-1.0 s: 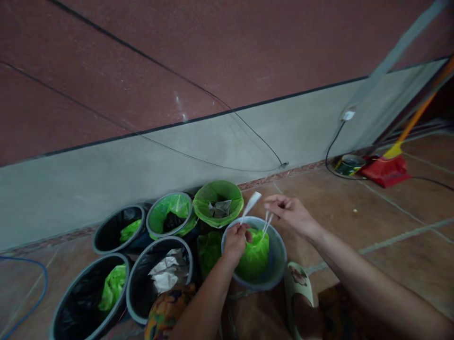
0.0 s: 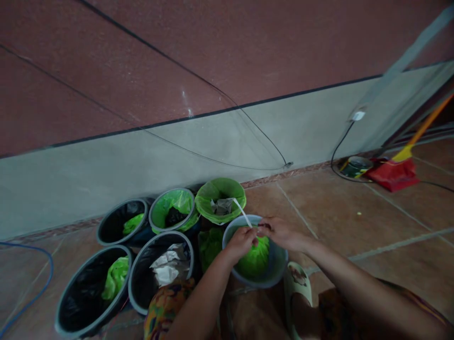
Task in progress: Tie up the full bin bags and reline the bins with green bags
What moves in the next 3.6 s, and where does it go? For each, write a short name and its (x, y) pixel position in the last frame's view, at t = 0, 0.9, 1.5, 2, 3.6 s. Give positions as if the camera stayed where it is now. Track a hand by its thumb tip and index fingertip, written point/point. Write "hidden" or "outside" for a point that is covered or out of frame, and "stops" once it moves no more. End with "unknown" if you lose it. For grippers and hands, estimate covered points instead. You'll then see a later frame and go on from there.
left hand: (258, 229)/(260, 241) (253, 232)/(261, 231) (250, 230)/(254, 232) (238, 235)/(240, 240) (257, 232)/(256, 233)
right hand: (258, 228)/(259, 232) (255, 237)/(252, 240) (261, 219)/(261, 226) (276, 232)/(285, 238) (258, 239)/(256, 242)

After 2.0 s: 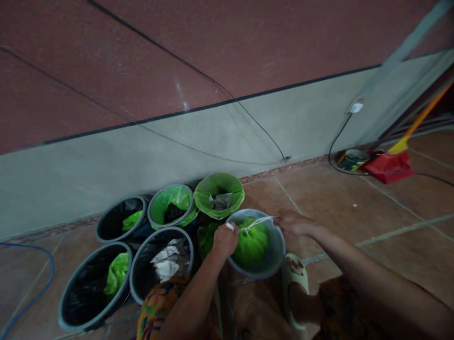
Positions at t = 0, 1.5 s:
left hand: (237, 228)/(238, 233) (255, 224)/(254, 226)
right hand: (274, 224)/(282, 230) (256, 231)/(254, 234)

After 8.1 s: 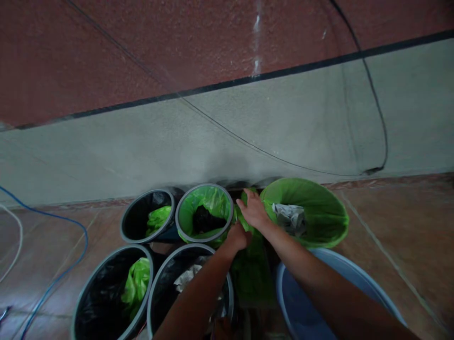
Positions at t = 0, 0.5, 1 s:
left hand: (251, 233)/(245, 221) (243, 255)/(243, 254) (232, 288)/(232, 271)
right hand: (239, 200)/(244, 191) (275, 281)/(268, 269) unknown

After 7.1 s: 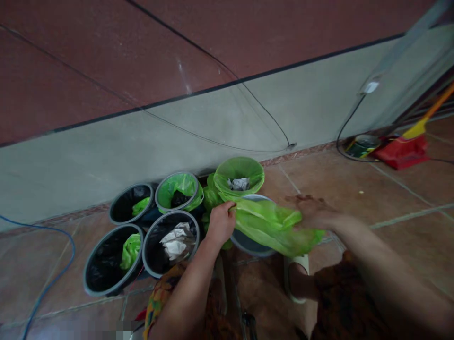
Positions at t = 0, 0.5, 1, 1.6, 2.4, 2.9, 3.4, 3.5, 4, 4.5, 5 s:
empty green bin bag: (271, 228) (270, 231) (263, 243) (262, 243) (256, 237) (246, 239) (252, 240) (252, 239) (257, 232) stops
left hand: (232, 209)/(238, 209) (233, 217)/(242, 208) (224, 208)/(229, 208) (226, 220)/(235, 214) (216, 218)/(221, 212) (231, 221)/(229, 217) (242, 218)/(243, 213) (242, 217)/(241, 212) (228, 214)/(230, 210) (231, 209)/(234, 207) (229, 205)/(230, 207)
right hand: (296, 228)/(285, 202) (272, 207)/(265, 212) (286, 226)/(274, 208) (273, 210)/(276, 221) (275, 198)/(271, 198) unknown

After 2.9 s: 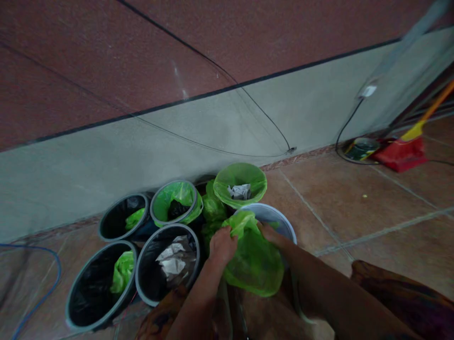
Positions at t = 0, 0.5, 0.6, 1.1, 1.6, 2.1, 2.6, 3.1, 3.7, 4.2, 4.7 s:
empty green bin bag: (253, 257) (258, 256) (258, 256) (263, 247) (263, 248) (264, 245) (263, 245) (263, 246) (262, 248) (263, 248) (260, 245)
left hand: (235, 236)/(232, 232) (246, 231)/(246, 225) (245, 230)/(244, 224) (231, 227)/(233, 223) (233, 222)/(236, 219) (231, 217)/(232, 219) (235, 218)/(236, 215) (235, 222)/(240, 221) (248, 220)/(246, 222) (240, 221)/(244, 219) (229, 220)/(231, 219)

